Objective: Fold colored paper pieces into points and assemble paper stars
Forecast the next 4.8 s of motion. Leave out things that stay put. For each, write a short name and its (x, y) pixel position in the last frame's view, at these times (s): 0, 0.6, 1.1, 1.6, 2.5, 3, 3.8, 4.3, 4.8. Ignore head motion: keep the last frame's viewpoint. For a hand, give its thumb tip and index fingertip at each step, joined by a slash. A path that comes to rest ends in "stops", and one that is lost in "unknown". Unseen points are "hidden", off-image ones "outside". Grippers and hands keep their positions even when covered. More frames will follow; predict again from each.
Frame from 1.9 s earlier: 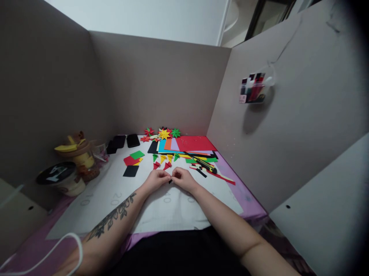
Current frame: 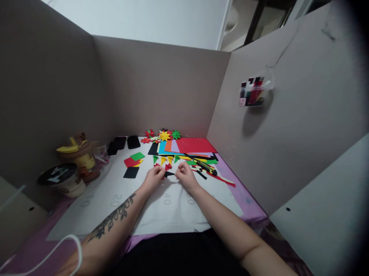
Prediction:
black folded paper point: (169, 174) (169, 178) (168, 180) (175, 173) (172, 168) (173, 165) stops
black paper square: (131, 172) (131, 172) (131, 172) (131, 172) (133, 173) (131, 175) (127, 181) (159, 175) (162, 172)
left hand: (166, 171)/(165, 174) (167, 171)/(168, 169) (169, 174)/(167, 172) (161, 169)/(160, 165) (134, 174)/(137, 166) (135, 177)/(134, 172) (128, 181)/(132, 174) (159, 174)/(159, 170) (160, 170)/(161, 170)
right hand: (177, 173)/(180, 168) (173, 176)/(175, 171) (170, 177)/(173, 174) (179, 170)/(182, 169) (180, 168)/(177, 166) (185, 167)/(181, 164) (184, 167)/(181, 165) (169, 177)/(161, 174) (169, 172)/(171, 173)

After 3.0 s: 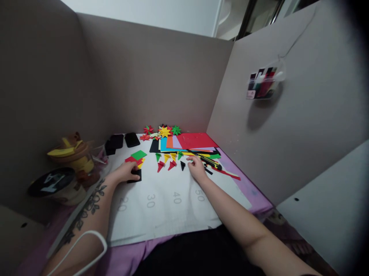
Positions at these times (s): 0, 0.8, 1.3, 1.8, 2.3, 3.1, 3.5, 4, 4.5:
black paper square: (135, 176) (133, 182) (167, 174) (171, 171) (173, 171) (174, 173) stops
left hand: (139, 177)/(137, 172) (133, 183)/(136, 174) (167, 174)/(166, 168) (168, 169)/(168, 168) (171, 174)/(170, 177) (172, 174)/(167, 178) (170, 174)/(166, 179) (170, 175)/(166, 179) (169, 174)/(165, 175)
right hand: (191, 164)/(187, 160) (190, 163)/(187, 162) (176, 175)/(169, 173) (177, 170)/(179, 171) (177, 171)/(178, 172) (177, 171)/(178, 172) (177, 171)/(179, 171) (173, 174)/(174, 170) (177, 171)/(179, 168)

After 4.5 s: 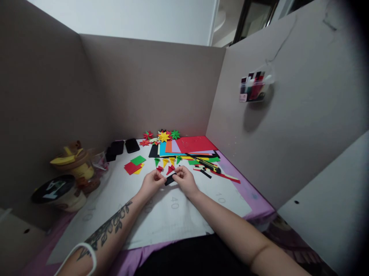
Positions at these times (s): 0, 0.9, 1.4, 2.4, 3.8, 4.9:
left hand: (167, 179)/(162, 180) (169, 183)/(166, 178) (168, 183)/(167, 179) (165, 183)/(166, 178) (163, 196)/(169, 197) (167, 196)/(166, 195)
right hand: (174, 176)/(176, 173) (172, 180)/(173, 173) (179, 171)/(184, 166) (177, 172)/(176, 177) (172, 187)/(171, 190) (171, 186)/(172, 183)

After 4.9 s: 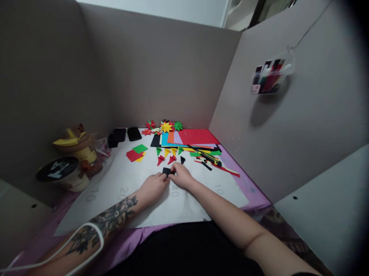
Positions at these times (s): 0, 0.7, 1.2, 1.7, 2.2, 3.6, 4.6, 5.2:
left hand: (167, 184)/(167, 182) (156, 177)/(163, 170) (161, 184)/(172, 169) (164, 188)/(168, 186) (167, 180)/(169, 179) (163, 179)/(165, 182) (164, 177)/(164, 179) (164, 177)/(162, 178)
right hand: (172, 175)/(172, 171) (175, 177)/(169, 181) (180, 175)/(173, 177) (174, 175)/(167, 170) (182, 171)/(177, 175) (172, 184)/(168, 185) stops

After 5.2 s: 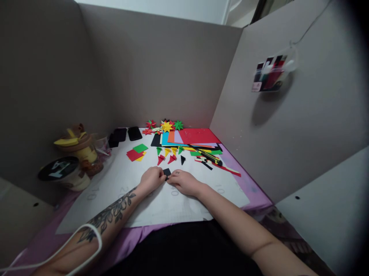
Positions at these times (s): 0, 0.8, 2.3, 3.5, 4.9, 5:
black paper square: (167, 173) (166, 174) (170, 165) (171, 168) (168, 165) (168, 166)
left hand: (164, 176)/(162, 177) (158, 176)/(163, 175) (166, 172)/(166, 170) (166, 170)/(161, 169) (163, 170)/(162, 173) (162, 169)/(162, 172)
right hand: (173, 183)/(167, 184) (175, 178)/(170, 181) (175, 169)/(172, 167) (174, 168)/(177, 162) (183, 162)/(186, 162) (183, 162)/(184, 162)

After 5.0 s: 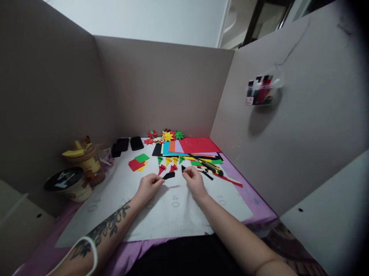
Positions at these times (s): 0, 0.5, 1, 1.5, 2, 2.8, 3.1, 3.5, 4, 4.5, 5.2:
black paper square: (169, 176) (170, 180) (169, 181) (170, 181) (165, 178) (170, 185) (168, 182) stops
left hand: (163, 180)/(162, 182) (166, 182)/(167, 182) (166, 181)/(166, 181) (169, 185)/(170, 180) (166, 186)/(165, 172) (165, 196)/(174, 196) (165, 195)/(172, 193) (167, 196)/(171, 195) (166, 194)/(173, 190) (167, 194)/(173, 192) (166, 195)/(171, 192)
right hand: (184, 172)/(184, 172) (176, 180)/(173, 181) (174, 183)/(172, 183) (174, 183)/(169, 184) (171, 184)/(167, 183) (175, 187)/(173, 188) (172, 183)/(171, 184) (170, 180)/(171, 182) stops

